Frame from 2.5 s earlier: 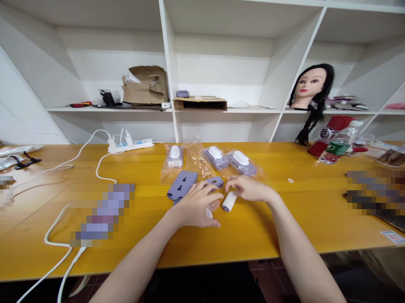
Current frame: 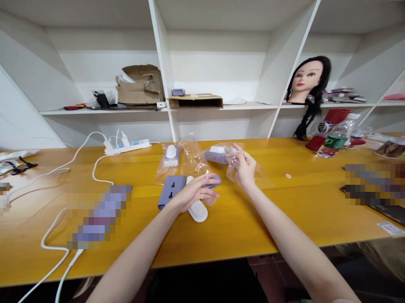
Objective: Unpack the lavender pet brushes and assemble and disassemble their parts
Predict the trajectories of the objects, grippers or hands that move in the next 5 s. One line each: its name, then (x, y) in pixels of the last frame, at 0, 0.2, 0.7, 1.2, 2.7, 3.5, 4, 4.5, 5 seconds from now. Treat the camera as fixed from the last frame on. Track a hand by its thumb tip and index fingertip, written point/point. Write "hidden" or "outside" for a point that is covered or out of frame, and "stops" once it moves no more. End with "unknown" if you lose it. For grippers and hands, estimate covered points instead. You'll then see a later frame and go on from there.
lavender pet brush with white oval head: (218, 155) (222, 157) (209, 164) (180, 163) (190, 166) (205, 166) (261, 134) (245, 142) (235, 147)
clear plastic bag: (226, 160) (229, 162) (210, 177) (185, 172) (197, 173) (206, 167) (193, 168) (215, 159) (212, 162)
translucent roller cover: hidden hidden hidden hidden (168, 152) (183, 161) (246, 116) (229, 130) (221, 135)
left hand: (210, 176)/(217, 175) (207, 172)/(217, 173) (185, 162)/(207, 167) (174, 162)/(178, 157) (187, 166)/(188, 160) (185, 164)/(185, 166) (172, 163)/(169, 159) (198, 148)/(192, 147) (227, 173)/(222, 176)
right hand: (237, 152)/(231, 159) (239, 149)/(238, 158) (212, 194)/(208, 204) (207, 194)/(197, 191) (206, 174)/(204, 170) (223, 168)/(220, 161) (275, 144)/(273, 140) (260, 149)/(258, 146) (250, 153)/(248, 150)

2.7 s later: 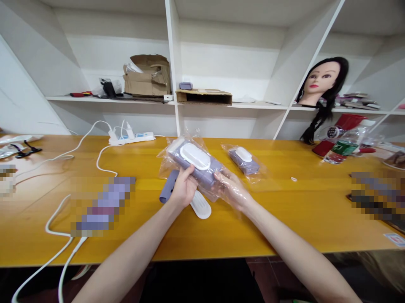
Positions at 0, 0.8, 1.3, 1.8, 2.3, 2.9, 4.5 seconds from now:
lavender pet brush with white oval head: (197, 162) (212, 163) (271, 135) (253, 141) (242, 146) (211, 163) (225, 155)
clear plastic bag: (204, 170) (214, 165) (199, 164) (221, 157) (218, 160) (209, 155) (209, 155)
translucent roller cover: (175, 146) (189, 156) (258, 115) (241, 128) (230, 133) (193, 158) (180, 161)
left hand: (193, 163)/(194, 156) (192, 160)/(191, 162) (177, 158)/(175, 154) (204, 145)/(198, 143) (232, 172)/(226, 174) (189, 158)/(193, 154) (178, 155)/(174, 153)
right hand: (214, 172)/(210, 167) (230, 167)/(228, 160) (285, 146)/(283, 142) (268, 150)/(267, 147) (257, 154)/(256, 150) (229, 164)/(229, 160) (243, 158)/(240, 157)

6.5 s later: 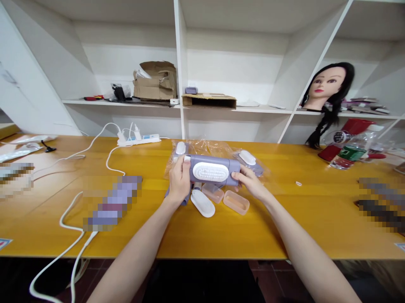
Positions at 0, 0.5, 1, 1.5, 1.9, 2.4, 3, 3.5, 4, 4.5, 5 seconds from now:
lavender pet brush with white oval head: (211, 171) (215, 157) (213, 207) (215, 209) (213, 211) (213, 204) (196, 178) (195, 176) (202, 187) (203, 182) (202, 171)
white lint roller: (187, 160) (197, 141) (233, 179) (236, 182) (233, 180) (240, 169) (248, 187) (231, 177) (231, 184) hidden hidden
left hand: (186, 161)/(192, 162) (200, 163)/(201, 155) (215, 186)/(222, 181) (223, 184)/(228, 182) (222, 184)/(227, 181) (216, 176)/(216, 179) (194, 162)/(205, 166) (191, 161)/(201, 164) (203, 164)/(211, 172) (196, 162)/(207, 166) (186, 159)/(181, 156)
right hand: (230, 173)/(230, 173) (234, 164)/(223, 166) (237, 163)/(228, 165) (227, 175)/(229, 179) (226, 175)/(226, 179) (241, 158)/(241, 165) (239, 181)/(241, 183) (228, 168)/(229, 172) (230, 174)/(230, 177) (217, 191)/(216, 160) (211, 190)/(213, 184)

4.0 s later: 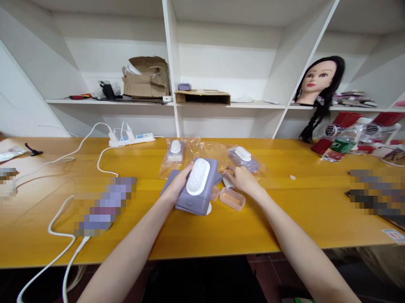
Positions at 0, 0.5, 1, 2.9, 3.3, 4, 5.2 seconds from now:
lavender pet brush with white oval head: (198, 185) (199, 180) (197, 169) (206, 159) (206, 160) (208, 162) (193, 176)
left hand: (198, 162)/(206, 169) (190, 160)/(202, 164) (180, 158)/(175, 155) (213, 180)/(204, 161) (213, 181)/(205, 168) (206, 178)/(206, 162) (182, 161)/(201, 155)
right hand: (226, 171)/(226, 174) (212, 189)/(211, 157) (207, 188)/(208, 181) (214, 174)/(210, 178) (208, 183)/(208, 173) (211, 186)/(213, 180) (204, 201)/(212, 198)

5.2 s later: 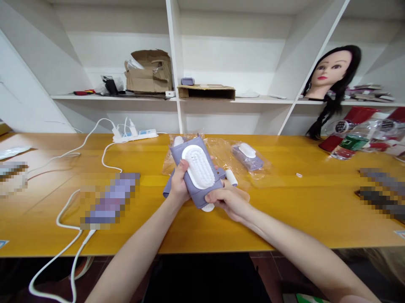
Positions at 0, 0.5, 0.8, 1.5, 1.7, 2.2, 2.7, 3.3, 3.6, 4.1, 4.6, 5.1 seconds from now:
lavender pet brush with white oval head: (197, 172) (192, 168) (195, 173) (195, 172) (191, 168) (198, 165) (203, 166) (213, 155) (214, 155) (214, 156) (217, 153) (194, 159)
left hand: (185, 156)/(205, 151) (174, 156)/(194, 145) (180, 160)/(201, 152) (180, 157)/(200, 154) (174, 154)/(196, 152) (182, 156)/(201, 153) (203, 163)/(191, 155) (220, 179)/(213, 164) (218, 177)/(212, 158) (216, 175)/(212, 158) (216, 173)/(207, 159) (213, 171)/(213, 169)
right hand: (207, 198)/(216, 194) (201, 196)/(206, 183) (205, 201)/(205, 191) (210, 188)/(211, 183) (212, 193)/(214, 174) (217, 185)/(212, 174) (216, 181)/(222, 174) (218, 177)/(226, 177) (219, 178)/(227, 178) (216, 180)/(219, 179) (219, 177)/(223, 172) (214, 184)/(211, 172)

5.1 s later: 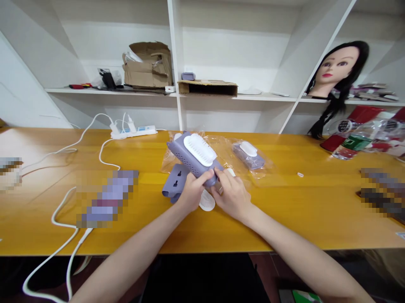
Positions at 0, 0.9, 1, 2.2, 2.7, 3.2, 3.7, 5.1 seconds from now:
lavender pet brush with white oval head: (194, 157) (212, 156) (212, 157) (233, 173) (235, 173) (234, 175) (238, 172) (209, 153)
left hand: (215, 171)/(214, 168) (213, 178)/(209, 158) (212, 179)/(210, 161) (226, 199)/(225, 163) (233, 200)/(227, 163) (236, 203)/(234, 184) (239, 204)/(235, 178) (218, 176)/(211, 159)
right hand: (215, 183)/(212, 171) (216, 180)/(215, 165) (216, 182)/(215, 165) (252, 148)/(230, 150) (253, 146)/(233, 147) (254, 150)/(231, 152) (258, 144)/(233, 148) (216, 176)/(220, 160)

